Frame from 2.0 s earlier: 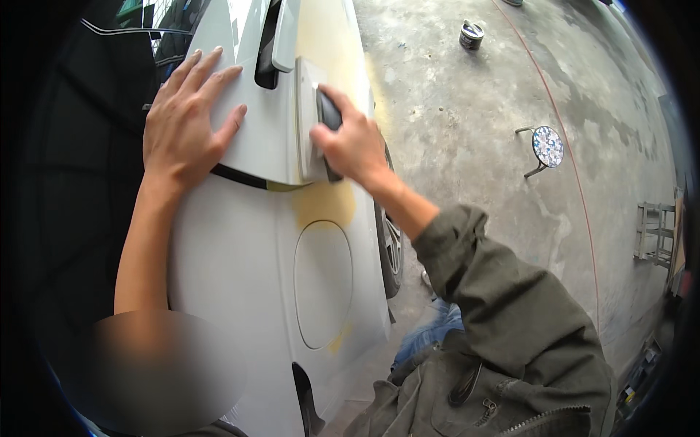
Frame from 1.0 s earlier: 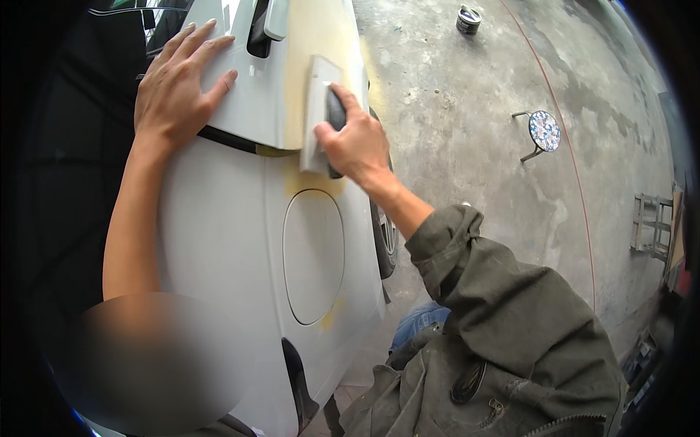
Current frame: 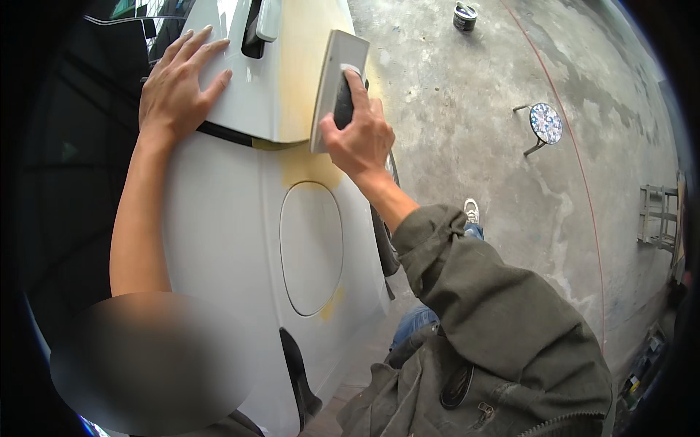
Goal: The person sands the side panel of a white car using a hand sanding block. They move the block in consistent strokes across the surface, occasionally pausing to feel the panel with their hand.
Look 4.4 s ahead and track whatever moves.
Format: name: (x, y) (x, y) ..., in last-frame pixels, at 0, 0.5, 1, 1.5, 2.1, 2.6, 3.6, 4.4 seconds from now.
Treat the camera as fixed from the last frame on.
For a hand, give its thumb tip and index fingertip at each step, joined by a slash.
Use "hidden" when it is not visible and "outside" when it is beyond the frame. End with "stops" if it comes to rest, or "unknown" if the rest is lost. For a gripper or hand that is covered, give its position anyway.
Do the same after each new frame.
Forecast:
white hand sanding block with black handle: (339, 93) (309, 93) (340, 98) (305, 94) (372, 93) (366, 85) (345, 88) (323, 77)
right hand: (329, 117)/(352, 69) (302, 125)/(323, 67) (338, 113)/(356, 73) (304, 118)/(321, 66) (366, 107)/(383, 72) (363, 99)/(375, 64) (346, 90)/(359, 69) (321, 84)/(334, 58)

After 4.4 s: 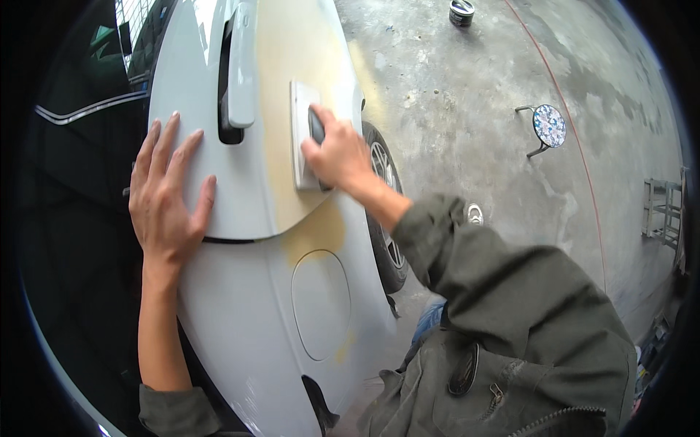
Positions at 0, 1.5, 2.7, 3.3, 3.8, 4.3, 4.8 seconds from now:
white hand sanding block with black handle: (308, 134) (322, 144) (318, 180) (343, 133) (337, 158) (330, 177) (339, 154)
left hand: (202, 179)/(195, 135) (196, 182)/(190, 135) (189, 189)/(188, 148) (190, 181)/(190, 134) (192, 186)/(189, 141) (187, 194)/(187, 149) (186, 191)/(187, 146)
right hand: (307, 145)/(318, 108) (320, 159)/(329, 124) (320, 191)/(327, 148) (340, 143)/(354, 112) (337, 170)/(347, 136) (333, 184)/(340, 147) (339, 160)/(347, 128)

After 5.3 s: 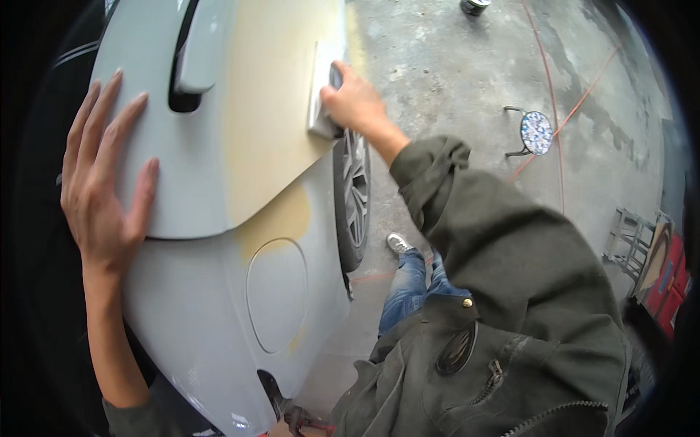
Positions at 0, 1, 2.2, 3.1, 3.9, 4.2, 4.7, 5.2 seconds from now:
white hand sanding block with black handle: (326, 90) (297, 140) (321, 57) (329, 40) (330, 83) (271, 69) (287, 46) (306, 35)
left hand: (132, 160)/(139, 103) (127, 172)/(132, 111) (121, 189)/(111, 126) unknown
right hand: (322, 100)/(338, 71) (303, 144)/(315, 104) (315, 65)/(330, 44) (325, 46)/(337, 31) (327, 95)/(338, 65) (278, 83)/(296, 47) (290, 52)/(309, 27) (309, 34)/(326, 19)

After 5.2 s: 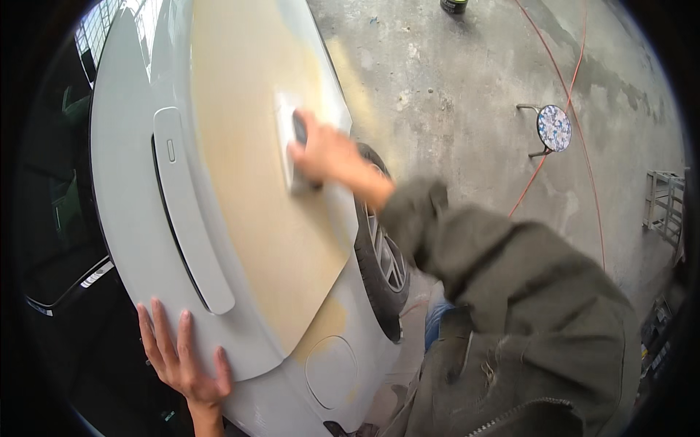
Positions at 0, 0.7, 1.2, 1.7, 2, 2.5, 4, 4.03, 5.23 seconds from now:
white hand sanding block with black handle: (293, 143) (307, 113) (327, 96) (360, 176) (290, 218) (247, 200) (287, 239) (280, 207) (301, 112)
right hand: (295, 147)/(306, 114) (300, 126)/(310, 102) (317, 102)/(325, 81) (370, 191)/(366, 154) (301, 226)/(295, 183) (254, 200)/(244, 159) (292, 237)/(272, 195) (285, 210)/(269, 168) (295, 103)/(292, 76)

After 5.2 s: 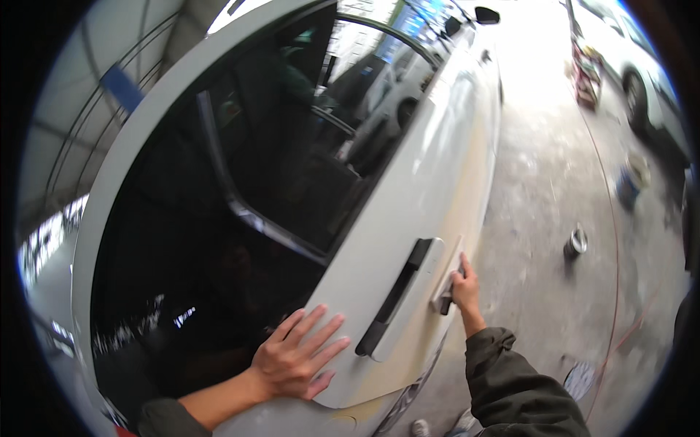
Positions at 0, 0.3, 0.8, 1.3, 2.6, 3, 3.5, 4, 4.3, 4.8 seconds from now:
white hand sanding block with black handle: (448, 279) (403, 351) (414, 353) (419, 342) (420, 286) (403, 303) (400, 304) (400, 297) (432, 275) (416, 296)
left hand: (329, 372)/(340, 342) (324, 374)/(335, 345) (328, 374)/(338, 347) (321, 380)/(333, 354) (295, 378)/(301, 349) (293, 376)/(297, 345) (292, 376)/(298, 344) (290, 370)/(301, 338) (303, 370)/(307, 341) (293, 372)/(304, 339)
right hand: (452, 271)/(460, 252) (403, 350)/(421, 319) (414, 342)/(431, 313) (421, 330)/(437, 304) (418, 288)/(430, 266) (400, 311)/(413, 283) (393, 317)/(407, 289) (395, 307)/(413, 281) (436, 269)/(444, 260) (416, 296)/(428, 277)

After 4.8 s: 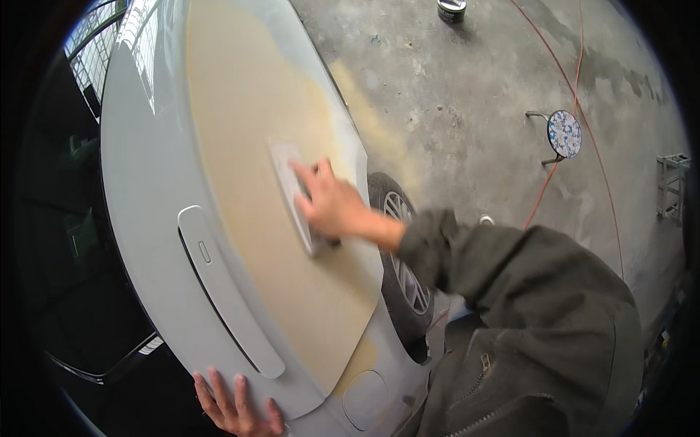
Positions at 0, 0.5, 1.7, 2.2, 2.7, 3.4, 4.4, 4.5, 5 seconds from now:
white hand sanding block with black handle: (302, 198) (307, 281) (383, 216) (486, 244) (511, 254) (512, 303) (513, 300) (524, 280) (542, 236)
left hand: (264, 401)/(234, 374) (259, 398)/(231, 373) (249, 387)/(231, 365) (365, 367)/(347, 343) (333, 255)/(299, 221) (379, 339)/(339, 329) (400, 316)/(370, 301) (373, 297)/(340, 279) (309, 192)/(280, 159)
right hand: (300, 199)/(296, 163) (314, 290)/(304, 248) (380, 219)/(390, 185) (489, 240)/(493, 221) (514, 253)/(513, 234) (514, 306)/(512, 284) (515, 299)/(508, 282) (528, 281)/(521, 259) (552, 231)/(545, 213)

